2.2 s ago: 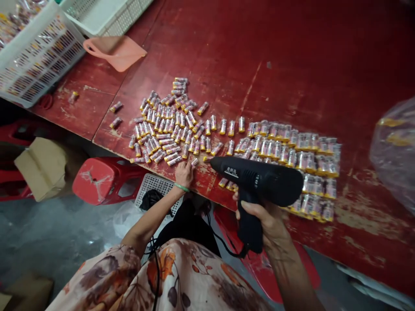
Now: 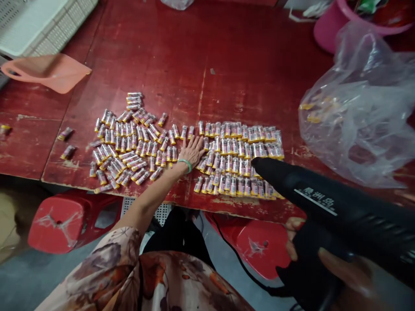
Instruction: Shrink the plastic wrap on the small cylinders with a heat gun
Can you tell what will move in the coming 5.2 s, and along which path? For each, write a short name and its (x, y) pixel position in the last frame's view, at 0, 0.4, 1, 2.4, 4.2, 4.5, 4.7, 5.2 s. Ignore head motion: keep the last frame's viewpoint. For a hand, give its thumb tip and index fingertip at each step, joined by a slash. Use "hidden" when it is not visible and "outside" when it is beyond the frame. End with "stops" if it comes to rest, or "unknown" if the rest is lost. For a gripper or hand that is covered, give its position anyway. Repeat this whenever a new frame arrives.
black heat gun: (331, 223) (307, 195) (284, 131) (259, 148) (216, 140) (233, 151) (232, 162) (267, 181)
small wrapped cylinder with yellow end: (201, 128) (201, 128) (191, 125) hidden hidden hidden hidden hidden
left hand: (203, 150)/(203, 139) (179, 149)/(180, 143) (208, 134)/(209, 128) (197, 152)/(200, 149) (176, 144)/(177, 140) (179, 195)/(179, 181) (183, 196)/(188, 186) (171, 171)/(176, 161)
right hand: (307, 240)/(301, 222) (281, 212)/(272, 199) (259, 146)/(255, 147) (243, 163)/(242, 160) (205, 157)/(205, 156) (220, 167)/(219, 164) (223, 182)/(223, 179) (245, 198)/(246, 194)

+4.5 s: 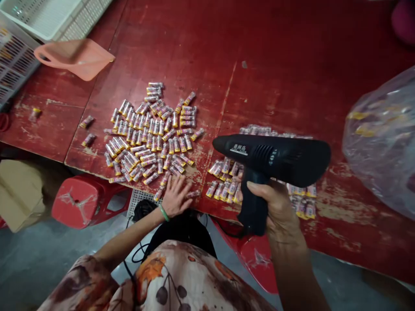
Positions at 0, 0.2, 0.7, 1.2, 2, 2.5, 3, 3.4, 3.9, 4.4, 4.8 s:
black heat gun: (266, 164) (262, 177) (305, 206) (337, 243) (273, 206) (244, 201) (261, 215) (294, 271) (312, 230) (291, 204) (341, 261)
left hand: (191, 196)/(192, 182) (194, 196)/(201, 187) (184, 170)/(191, 160) (230, 173)/(231, 164) (197, 170)/(200, 158) (186, 168)/(185, 161) (190, 175)/(191, 168) (189, 180)/(191, 174) (213, 192)/(215, 180) (212, 180)/(212, 169) (229, 166)/(232, 151)
right hand: (246, 181)/(244, 175) (248, 199)/(247, 192) (273, 221)/(273, 215) (302, 257)/(295, 238) (255, 226)/(251, 220) (229, 222)/(227, 217) (242, 234)/(239, 228) (269, 283)/(267, 281) (279, 244)/(276, 229) (272, 223)/(269, 210) (309, 279)/(296, 253)

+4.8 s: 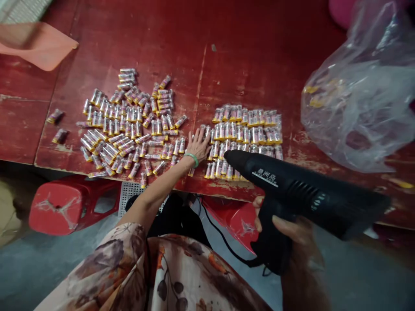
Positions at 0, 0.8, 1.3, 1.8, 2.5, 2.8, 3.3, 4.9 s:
black heat gun: (292, 195) (271, 160) (247, 154) (288, 150) (364, 142) (290, 122) (257, 104) (285, 112)
left hand: (209, 146)/(210, 132) (199, 154)/(203, 142) (195, 174)/(198, 163) (180, 165)/(186, 155) (207, 134)/(207, 124) (195, 136)/(197, 126) (198, 132)/(196, 121) (202, 117)/(204, 108)
right hand: (270, 215)/(262, 201) (247, 176)/(251, 164) (233, 176)/(232, 170) unknown

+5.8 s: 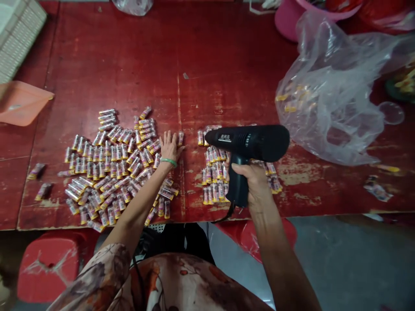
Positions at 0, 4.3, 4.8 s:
black heat gun: (245, 147) hidden (270, 161)
left hand: (183, 146)/(177, 134) (119, 199)/(110, 192) (179, 167)/(178, 156)

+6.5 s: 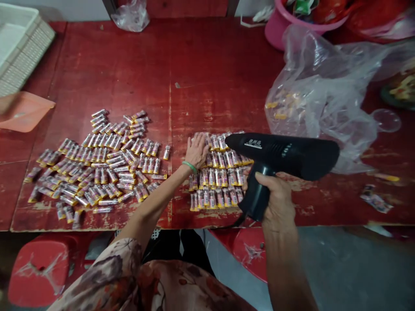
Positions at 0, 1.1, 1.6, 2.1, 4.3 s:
black heat gun: (276, 159) (287, 109) (327, 183) (309, 194) hidden
left hand: (207, 145)/(206, 137) (154, 195)/(157, 188) (158, 191)/(160, 185) (149, 211)/(151, 204) (166, 214)/(164, 206)
right hand: (254, 174)/(249, 174) (275, 127)/(271, 129) (307, 200)/(297, 197) (295, 214)/(285, 205) unknown

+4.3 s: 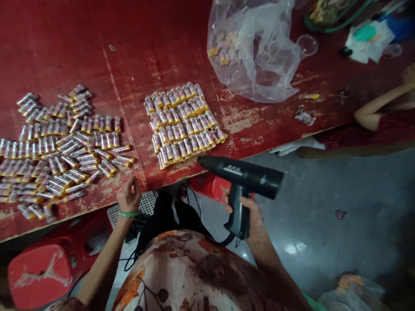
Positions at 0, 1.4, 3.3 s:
left hand: (136, 181)/(135, 176) (154, 173)/(152, 164) (172, 107)/(173, 98)

